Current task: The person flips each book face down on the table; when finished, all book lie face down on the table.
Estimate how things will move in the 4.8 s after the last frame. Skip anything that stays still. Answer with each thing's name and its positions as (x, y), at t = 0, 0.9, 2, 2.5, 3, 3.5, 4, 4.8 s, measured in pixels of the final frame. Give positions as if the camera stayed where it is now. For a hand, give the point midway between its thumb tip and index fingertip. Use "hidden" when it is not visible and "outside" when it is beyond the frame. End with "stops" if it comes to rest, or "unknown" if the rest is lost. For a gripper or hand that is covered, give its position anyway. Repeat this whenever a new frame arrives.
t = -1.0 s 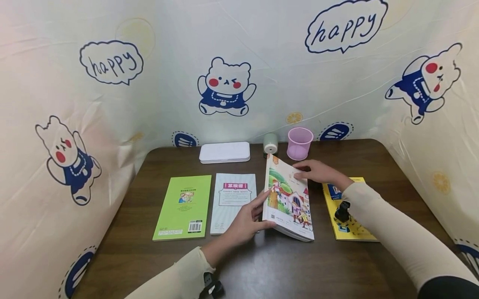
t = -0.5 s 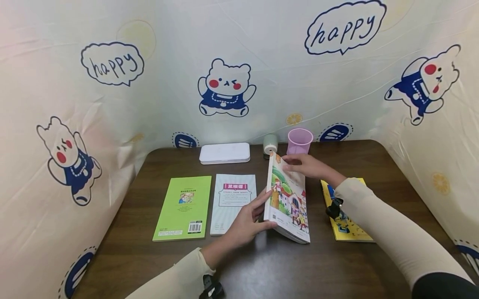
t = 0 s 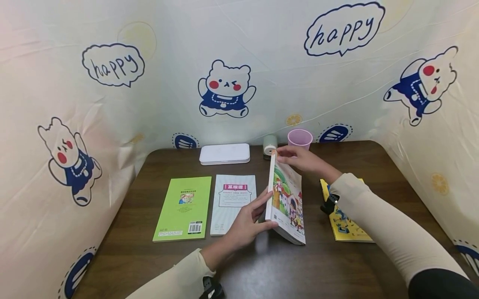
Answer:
thick white book with colorful illustrated cover: (285, 198) (269, 193) (279, 192) (282, 197) (283, 200) (286, 203) (289, 203) (294, 204)
left hand: (269, 207) (268, 206) (285, 208) (289, 208) (294, 212) (296, 222) (292, 230) (297, 228)
right hand: (270, 155) (265, 149) (279, 152) (283, 159) (287, 163) (290, 167) (295, 169) (300, 172)

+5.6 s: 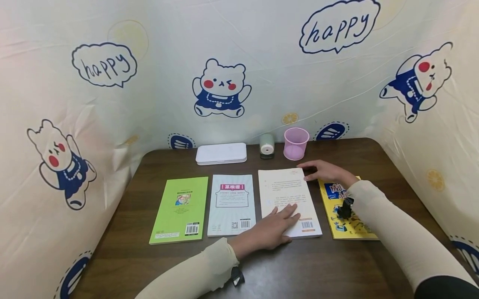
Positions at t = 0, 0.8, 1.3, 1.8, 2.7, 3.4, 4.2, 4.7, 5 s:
right hand: (294, 172) (294, 173) (303, 174) (315, 175) (337, 178) stops

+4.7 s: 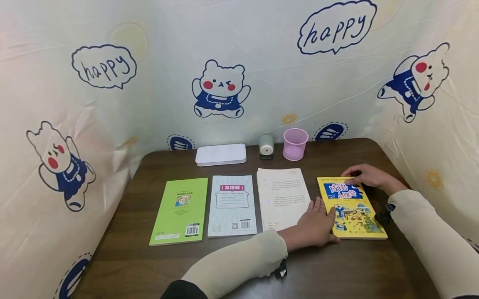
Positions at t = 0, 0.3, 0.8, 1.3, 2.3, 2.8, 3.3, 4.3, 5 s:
yellow book: (350, 206) (351, 205) (351, 205) (350, 203) (340, 196) (335, 193) (330, 191) (323, 190) (327, 189)
left hand: (335, 225) (335, 223) (337, 220) (337, 214) (335, 203) (332, 201) (331, 201) (333, 200) (336, 194)
right hand: (337, 180) (337, 180) (338, 180) (337, 178) (326, 169) (319, 163) (310, 156) (307, 154) (316, 153)

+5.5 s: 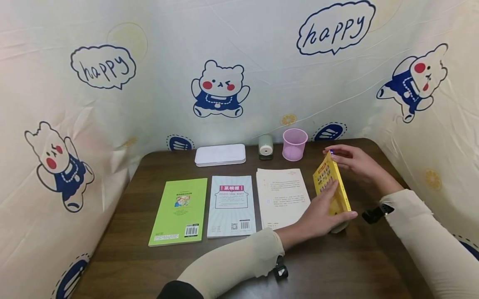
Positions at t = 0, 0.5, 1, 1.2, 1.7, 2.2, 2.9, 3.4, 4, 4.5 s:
yellow book: (332, 189) (327, 189) (332, 189) (332, 189) (339, 196) (343, 199) (341, 200) stops
left hand: (340, 193) (339, 194) (343, 193) (344, 192) (346, 202) (340, 220) (333, 223) stops
right hand: (321, 153) (318, 153) (324, 154) (326, 154) (328, 160) (336, 165) (339, 171) stops

